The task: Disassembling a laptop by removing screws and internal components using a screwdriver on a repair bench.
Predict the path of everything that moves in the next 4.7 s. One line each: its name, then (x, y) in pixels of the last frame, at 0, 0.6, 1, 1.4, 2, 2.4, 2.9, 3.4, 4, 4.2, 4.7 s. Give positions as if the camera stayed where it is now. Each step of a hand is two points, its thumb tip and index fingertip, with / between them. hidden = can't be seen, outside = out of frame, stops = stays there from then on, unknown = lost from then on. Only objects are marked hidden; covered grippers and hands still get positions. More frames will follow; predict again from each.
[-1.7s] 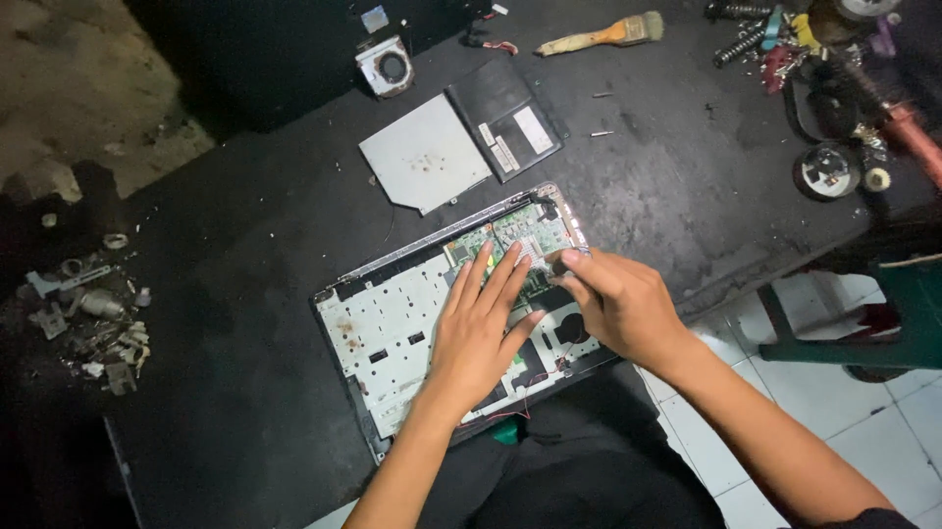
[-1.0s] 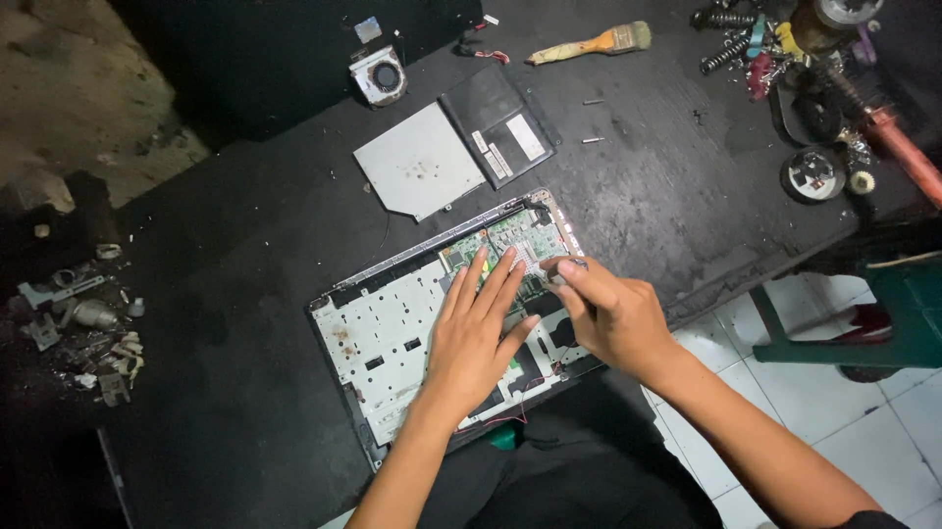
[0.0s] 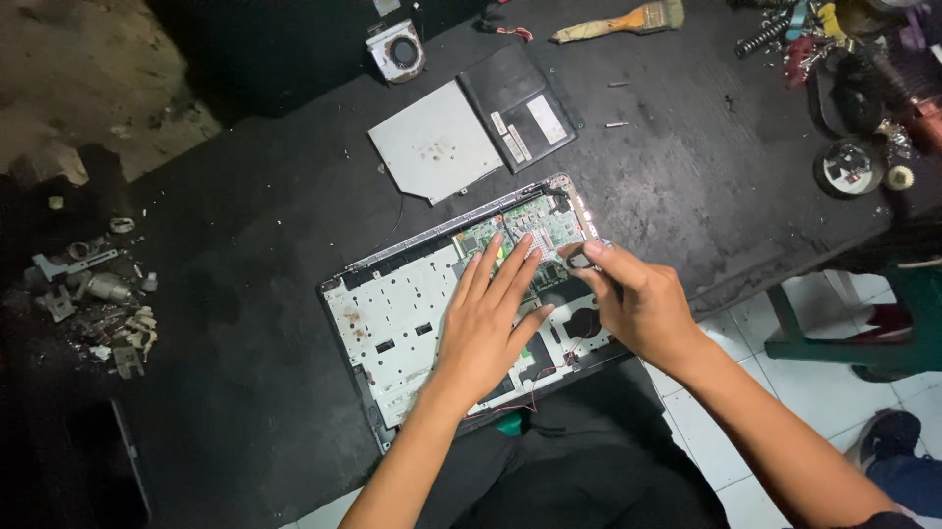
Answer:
black and white screwdriver: (580, 260) (582, 259) (581, 261) (582, 260) (580, 260) (575, 264) (579, 266) (578, 261) (575, 263) (578, 261) (725, 367)
left hand: (554, 309)/(540, 251) (555, 309)/(539, 253) (555, 309)/(539, 251) (553, 308)/(539, 252) (557, 309)/(541, 252) (562, 316)/(546, 255) (561, 316)/(552, 249) (447, 172)/(444, 162) (452, 158)/(447, 162) (455, 202)/(452, 204) (526, 378)/(510, 347)
right hand: (579, 267)/(585, 243) (576, 271)/(583, 244) (582, 268)/(578, 249) (573, 264)/(581, 238) (582, 273)/(584, 249) (578, 275)/(567, 249) (580, 270)/(592, 253) (586, 275)/(583, 248) (584, 274)/(582, 254) (583, 274)/(583, 254) (643, 360)/(784, 381)

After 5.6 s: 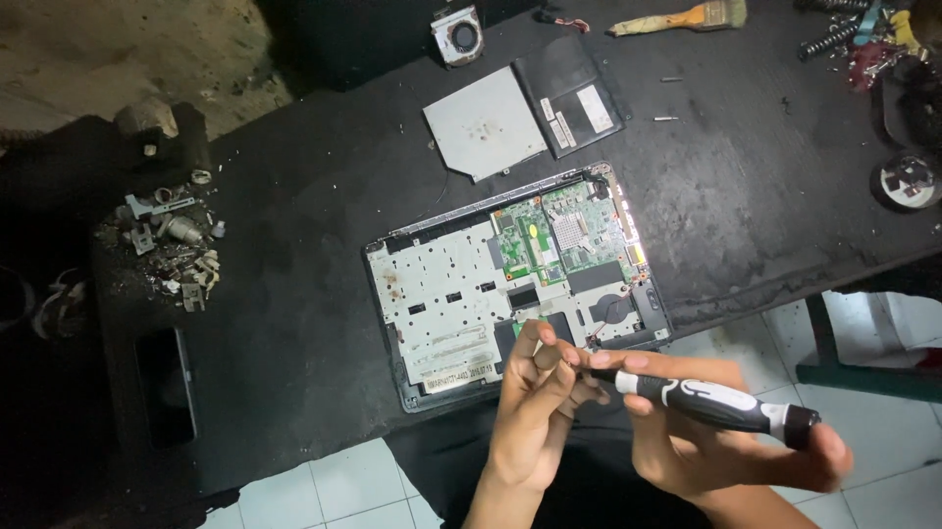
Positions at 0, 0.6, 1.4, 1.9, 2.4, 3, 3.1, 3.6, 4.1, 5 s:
black and white screwdriver: (704, 401) (697, 410) (740, 293) (581, 183) (571, 188) (565, 199) (567, 199) (555, 202) (562, 200) (567, 201)
left hand: (571, 361)/(555, 345) (573, 360)/(558, 345) (575, 337)/(556, 305) (594, 296)/(572, 240) (591, 297)/(570, 233) (591, 300)/(571, 234) (593, 300)/(572, 236) (589, 298)/(570, 234) (585, 300)/(569, 238) (586, 298)/(575, 250)
right hand: (788, 427)/(625, 361) (633, 393)/(630, 365) (674, 280)/(821, 293) (572, 202)/(603, 153) (567, 207)/(585, 165) (570, 215)/(571, 182) (573, 210)/(573, 178) (566, 212)/(556, 186) (568, 216)/(569, 184) (546, 213)/(562, 167)

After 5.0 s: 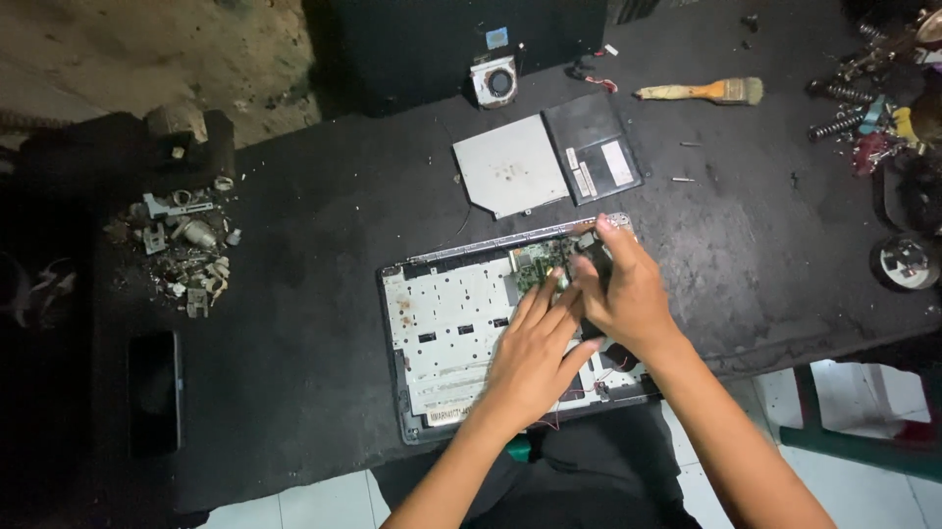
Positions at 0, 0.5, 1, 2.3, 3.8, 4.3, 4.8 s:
black and white screwdriver: (589, 247) (593, 243) (594, 242) (602, 250) (732, 197) (695, 258) (671, 262)
left hand: (601, 343)/(593, 294) (603, 344)/(592, 295) (602, 341)/(590, 294) (603, 341)/(590, 298) (604, 341)/(599, 277) (606, 341)/(596, 276) (587, 327)/(588, 281)
right hand: (566, 256)/(589, 215) (578, 259)/(600, 218) (583, 257)/(603, 217) (589, 254)/(615, 218) (690, 212)/(790, 164) (685, 266)/(703, 214) (668, 336)/(654, 319)

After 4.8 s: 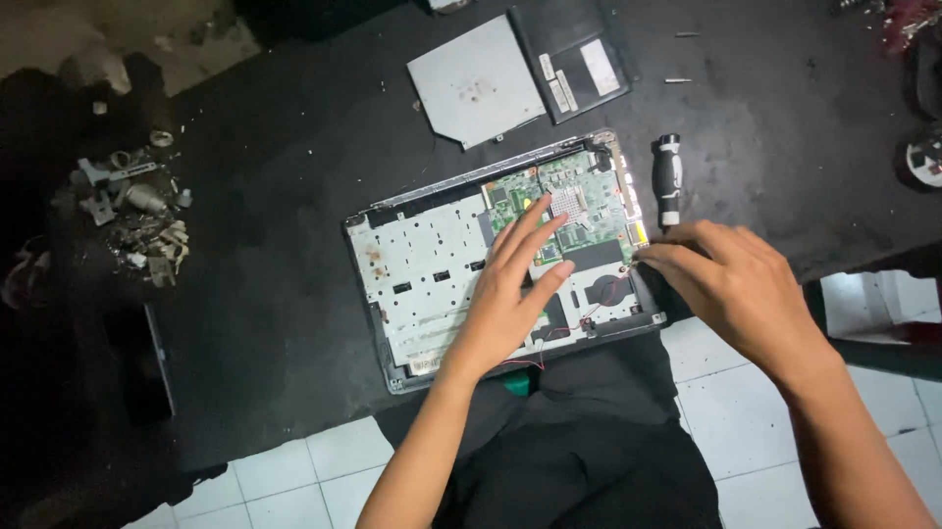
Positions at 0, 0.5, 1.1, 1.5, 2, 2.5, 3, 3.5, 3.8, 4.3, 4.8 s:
thin black antenna wire: hidden hidden hidden hidden hidden hidden hidden hidden hidden (330, 117) (349, 218)
left hand: (568, 267)/(569, 215) (575, 271)/(570, 217) (572, 273)/(568, 219) (572, 275)/(569, 223) (579, 281)/(574, 231) (513, 290)/(521, 244) (350, 130)/(358, 109) (367, 66)/(371, 67) (358, 84)/(356, 75) (309, 89)/(320, 90) (329, 207)/(324, 174)
right hand: (660, 268)/(645, 251) (678, 260)/(646, 251) (683, 262)/(647, 249) (687, 263)/(641, 250) (663, 351)/(665, 338) (643, 327)/(647, 306) (628, 324)/(651, 294) (638, 321)/(661, 291) (630, 320)/(654, 289) (640, 319)/(663, 290) (637, 326)/(659, 296)

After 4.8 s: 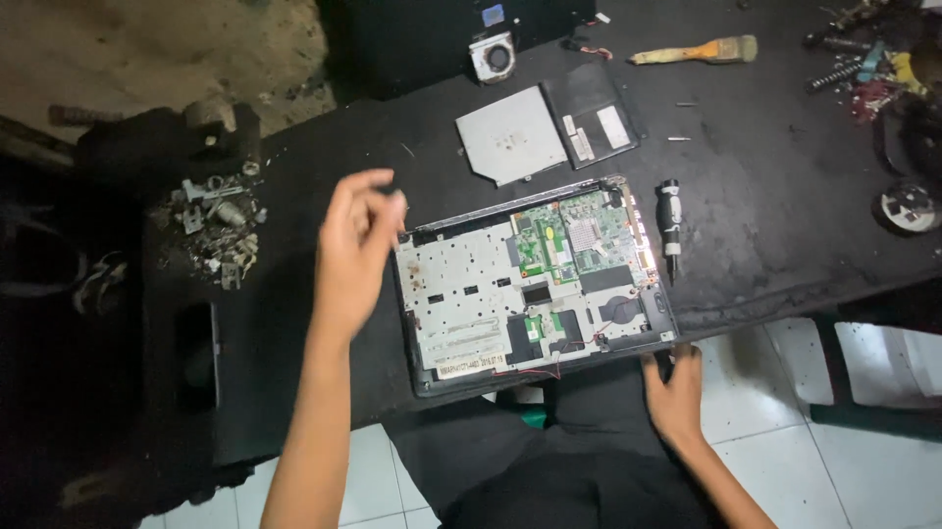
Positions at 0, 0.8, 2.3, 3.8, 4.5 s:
thin black antenna wire: (406, 220) (501, 306) (489, 280) stops
left hand: (397, 204)/(395, 181) (565, 415)/(557, 378) (580, 332)/(583, 326) (572, 340)/(588, 352) (564, 320)/(568, 308)
right hand: (648, 355)/(669, 329) (569, 405)/(577, 398) (602, 344)/(594, 349) (600, 352)/(598, 341) (596, 282)/(589, 273)

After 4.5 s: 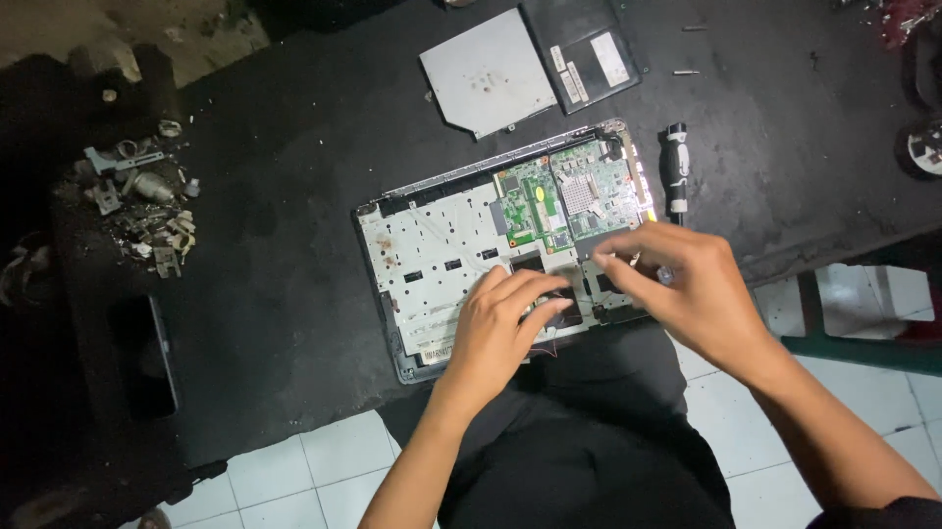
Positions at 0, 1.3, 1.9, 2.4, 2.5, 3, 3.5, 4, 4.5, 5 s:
thin black antenna wire: (474, 256) (468, 248) (467, 246) (468, 245) (467, 246) (467, 246) (507, 259) (484, 227) stops
right hand: (601, 259)/(592, 248) (586, 248)/(575, 238) (582, 244)/(578, 235) (578, 243)/(572, 231) (579, 243)/(573, 232) (569, 242)/(572, 217) (597, 241)/(596, 233) (592, 185)/(586, 174) (573, 177)/(585, 169) (569, 176)/(576, 168)

